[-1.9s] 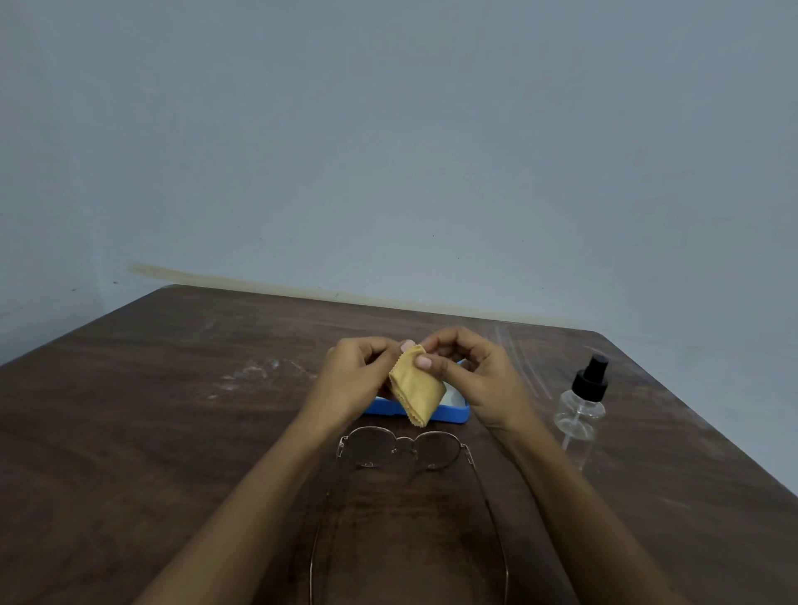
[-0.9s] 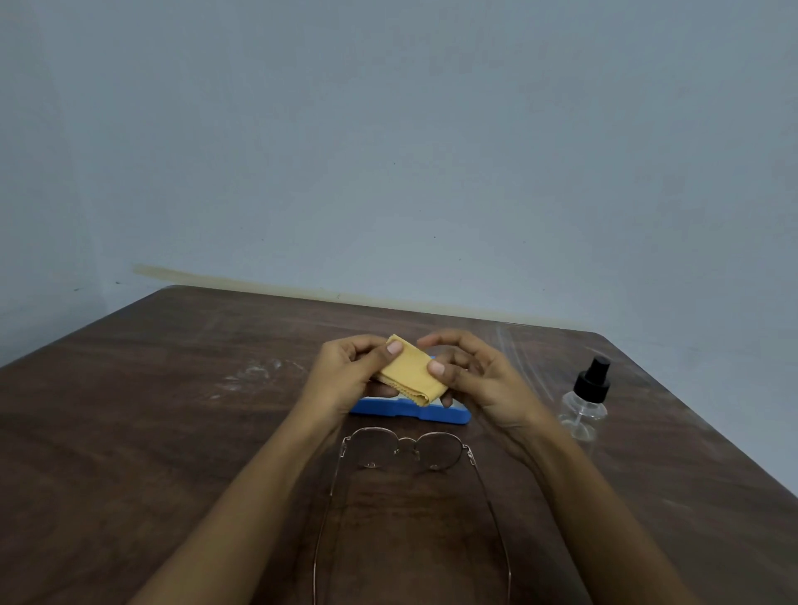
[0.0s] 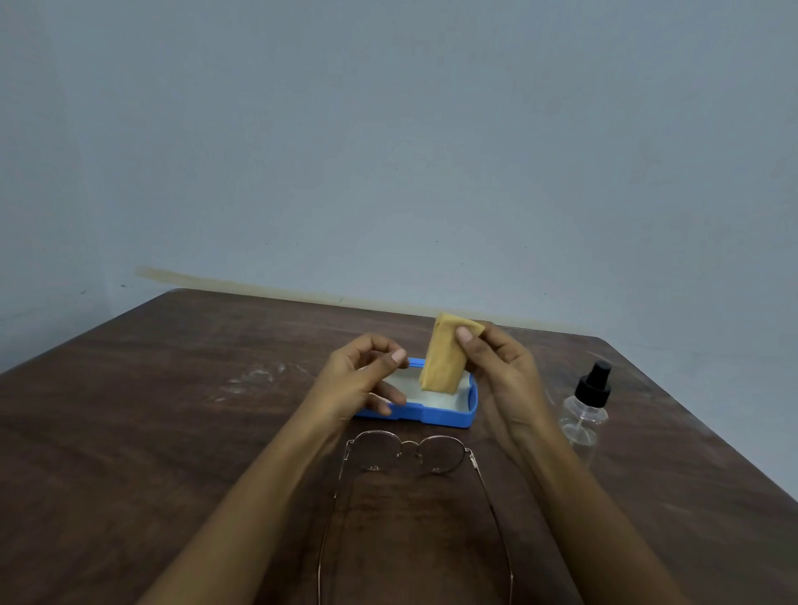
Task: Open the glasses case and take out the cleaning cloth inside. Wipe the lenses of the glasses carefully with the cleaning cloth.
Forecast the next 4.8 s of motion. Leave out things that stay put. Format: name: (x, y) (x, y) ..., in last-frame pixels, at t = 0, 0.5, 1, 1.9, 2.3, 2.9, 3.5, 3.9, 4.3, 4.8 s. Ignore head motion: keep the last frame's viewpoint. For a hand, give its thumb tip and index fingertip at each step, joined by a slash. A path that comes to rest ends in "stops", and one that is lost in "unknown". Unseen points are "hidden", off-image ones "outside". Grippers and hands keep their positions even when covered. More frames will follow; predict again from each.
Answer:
yellow cleaning cloth: (446, 353) (492, 408) (510, 477) (502, 491) (508, 470) (417, 436) (382, 414) (381, 420) (383, 432) (381, 415)
metal-framed glasses: (409, 449) (409, 449) (409, 449) (408, 459) (402, 438) (392, 416) (416, 407) (408, 416) stops
left hand: (403, 353)/(403, 357) (355, 387)/(372, 383) (331, 461)/(356, 426) (342, 443)/(353, 441) (341, 428)/(334, 435) (355, 417)/(346, 427) (354, 419)/(355, 427) (346, 417)/(344, 426) stops
right hand: (459, 336)/(447, 327) (493, 381)/(478, 370) (508, 452)/(470, 433) (476, 466)/(466, 467) (495, 436)/(485, 414) (409, 407)/(406, 388) (371, 418)/(374, 415) (374, 430)/(361, 420) (388, 435)/(377, 429) (372, 421)/(366, 413)

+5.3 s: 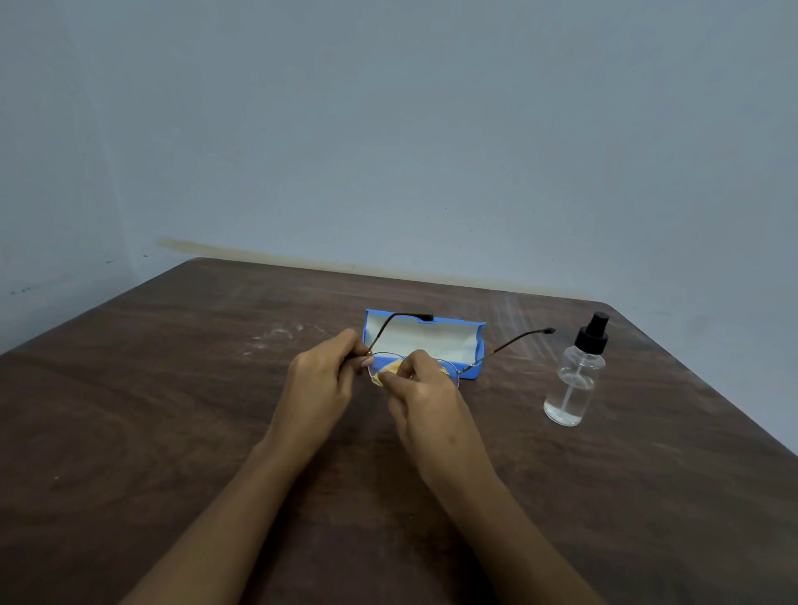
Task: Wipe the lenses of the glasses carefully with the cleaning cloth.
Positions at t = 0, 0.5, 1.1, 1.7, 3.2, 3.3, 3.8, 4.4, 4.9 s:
yellow cleaning cloth: (390, 372) (396, 360) (384, 368) (437, 359) (421, 369) (424, 372) (419, 374) (433, 378) (420, 373)
metal-framed glasses: (411, 362) (422, 355) (407, 358) (402, 357) (406, 372) (402, 368) (390, 365) (408, 371) (405, 366)
left hand: (357, 359)/(357, 366) (359, 367)/(370, 370) (350, 356)/(354, 361) (342, 346)/(338, 354) (335, 361)/(345, 361) (331, 358)/(340, 359) (320, 352)/(325, 352) (325, 364)/(352, 362) (333, 359)/(346, 359)
right hand: (395, 376)/(381, 363) (396, 365)/(397, 365) (390, 375)/(372, 360) (443, 388)/(442, 371) (423, 372)/(423, 376) (417, 375)/(416, 374) (412, 380)/(405, 366) (431, 375)/(438, 381) (420, 372)/(421, 371)

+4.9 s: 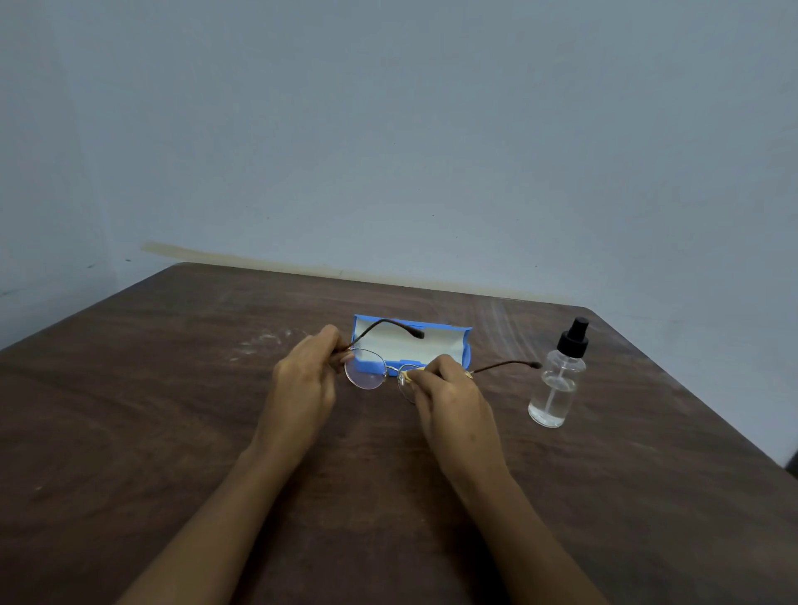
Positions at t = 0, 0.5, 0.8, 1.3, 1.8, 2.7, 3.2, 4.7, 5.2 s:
yellow cleaning cloth: (408, 377) (411, 380) (456, 368) (442, 363) (406, 378) (376, 330) (392, 337) (373, 348) (390, 350)
metal-framed glasses: (393, 371) (376, 360) (390, 338) (380, 306) (398, 316) (404, 319) (404, 320) (413, 336) (406, 327)
left hand: (322, 364)/(335, 363) (307, 348)/(314, 351) (331, 335)/(331, 344) (330, 335)/(335, 338) (342, 340)/(346, 344) (349, 347)/(350, 350) (351, 349)/(352, 351) (356, 367)/(357, 367) (351, 362)/(350, 354)
right hand: (408, 375)/(409, 375) (431, 389)/(410, 374) (475, 347)/(461, 339) (447, 351)/(444, 336) (402, 359)/(400, 345) (375, 349)/(368, 321) (404, 357)/(394, 333) (384, 365)/(372, 343) (399, 364)/(391, 349)

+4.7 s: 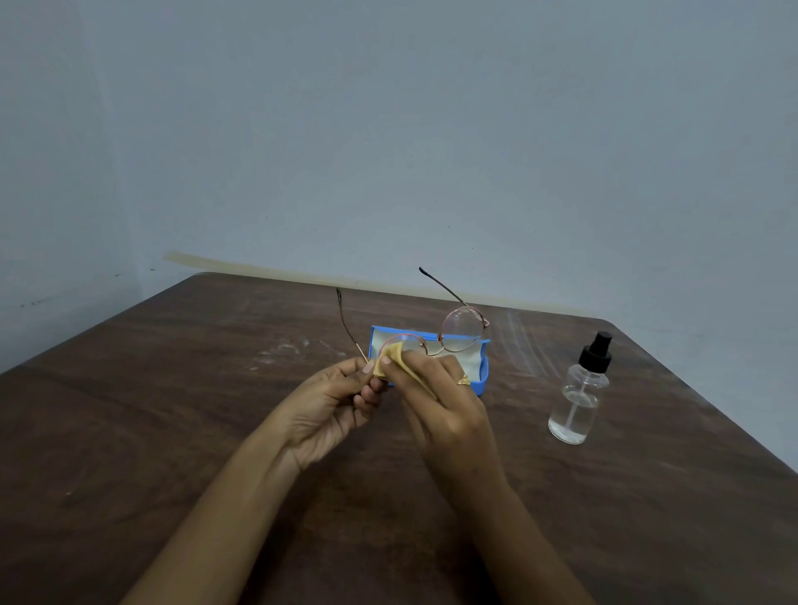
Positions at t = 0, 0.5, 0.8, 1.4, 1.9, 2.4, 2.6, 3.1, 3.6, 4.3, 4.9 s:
yellow cleaning cloth: (393, 358) (410, 360) (425, 351) (395, 359) (428, 347) (460, 346) (455, 341) (436, 352) (469, 345) (440, 355) (464, 346)
metal-framed glasses: (433, 347) (426, 338) (437, 341) (436, 351) (420, 337) (420, 356) (421, 358) (417, 349) (420, 364) (414, 352) (420, 367)
left hand: (376, 376)/(377, 377) (371, 372)/(371, 363) (374, 374)/(375, 372) (378, 376)/(378, 379) (363, 370)/(362, 362) (362, 376)/(363, 371) (362, 379)/(364, 374) (364, 390)/(364, 372) (363, 388)/(364, 381) (356, 386)/(364, 371) (362, 385)/(365, 381)
right hand: (404, 376)/(392, 354) (419, 375)/(411, 360) (435, 367)/(427, 350) (410, 376)/(396, 355) (446, 369)/(431, 345) (472, 358)/(468, 330) (464, 363)/(462, 333) (448, 366)/(441, 345) (478, 364)/(473, 340) (453, 375)/(444, 349) (476, 364)/(467, 340)

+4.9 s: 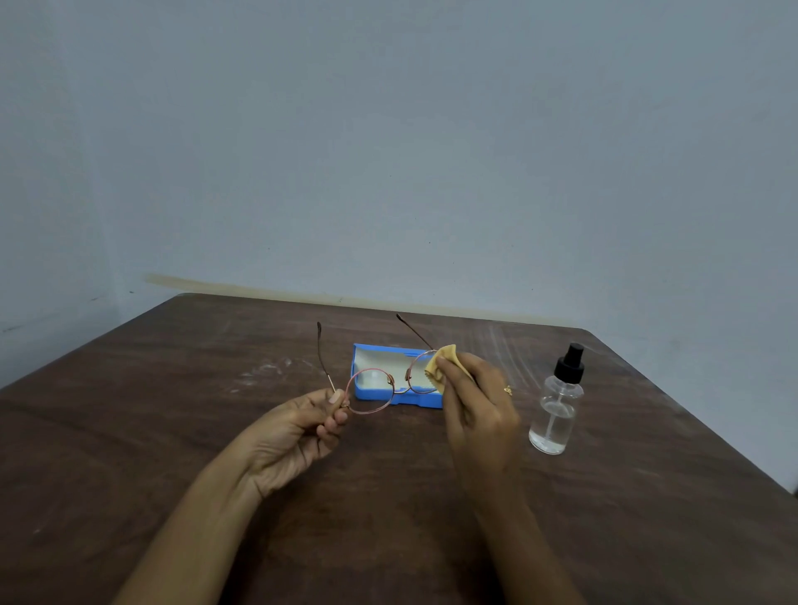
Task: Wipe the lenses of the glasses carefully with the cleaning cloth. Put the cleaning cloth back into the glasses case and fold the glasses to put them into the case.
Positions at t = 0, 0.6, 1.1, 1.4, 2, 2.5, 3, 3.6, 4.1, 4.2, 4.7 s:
yellow cleaning cloth: (443, 363) (420, 376) (437, 368) (435, 370) (416, 389) (413, 383) (455, 374) (477, 404) (502, 450) (507, 448) (517, 455)
metal-framed glasses: (400, 385) (392, 370) (393, 378) (395, 382) (388, 371) (392, 392) (399, 393) (394, 383) (417, 408) (419, 413) (421, 416)
left hand: (343, 406)/(346, 402) (347, 410)/(343, 395) (338, 423)/(342, 400) (339, 424)/(342, 400) (337, 414)/(341, 395) (346, 412)/(350, 408) (344, 400)/(347, 404) (337, 380)/(341, 396) (358, 396)/(365, 416) (362, 398)/(369, 418) (365, 402)/(374, 419)
right hand: (454, 381)/(445, 357) (433, 395)/(422, 372) (450, 386)/(439, 364) (446, 387)/(440, 363) (426, 396)/(417, 377) (426, 391)/(416, 369) (462, 373)/(452, 354) (472, 395)/(479, 387) (501, 435)/(501, 421) (505, 437)/(504, 431) (519, 439)/(522, 436)

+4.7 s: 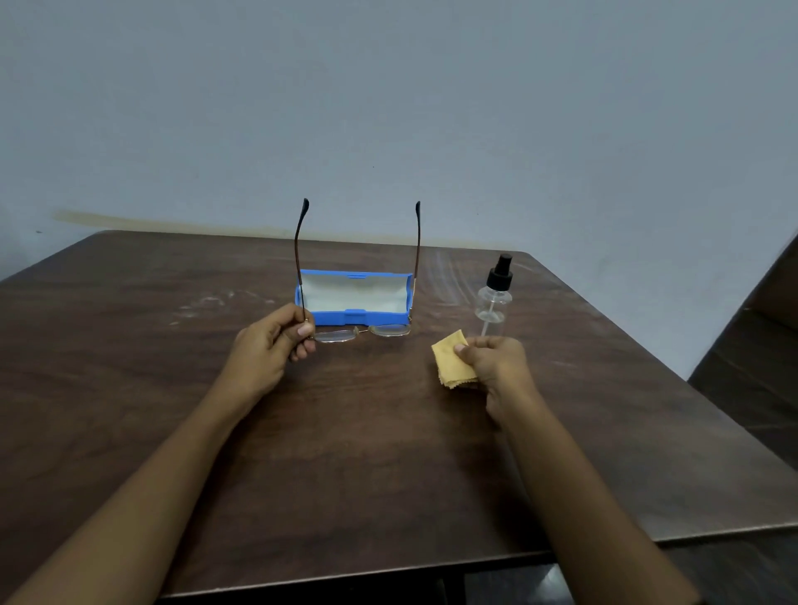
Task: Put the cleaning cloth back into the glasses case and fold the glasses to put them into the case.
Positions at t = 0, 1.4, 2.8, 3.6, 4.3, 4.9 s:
left hand: (308, 322)/(316, 335) (309, 323)/(315, 334) (296, 322)/(310, 309) (280, 318)/(297, 283) (299, 313)/(302, 305) (292, 322)/(299, 323)
right hand: (455, 346)/(458, 343) (417, 307)/(418, 288) (407, 325)/(402, 319) (404, 328)/(398, 321) (404, 323)/(401, 298) (403, 326)/(400, 296)

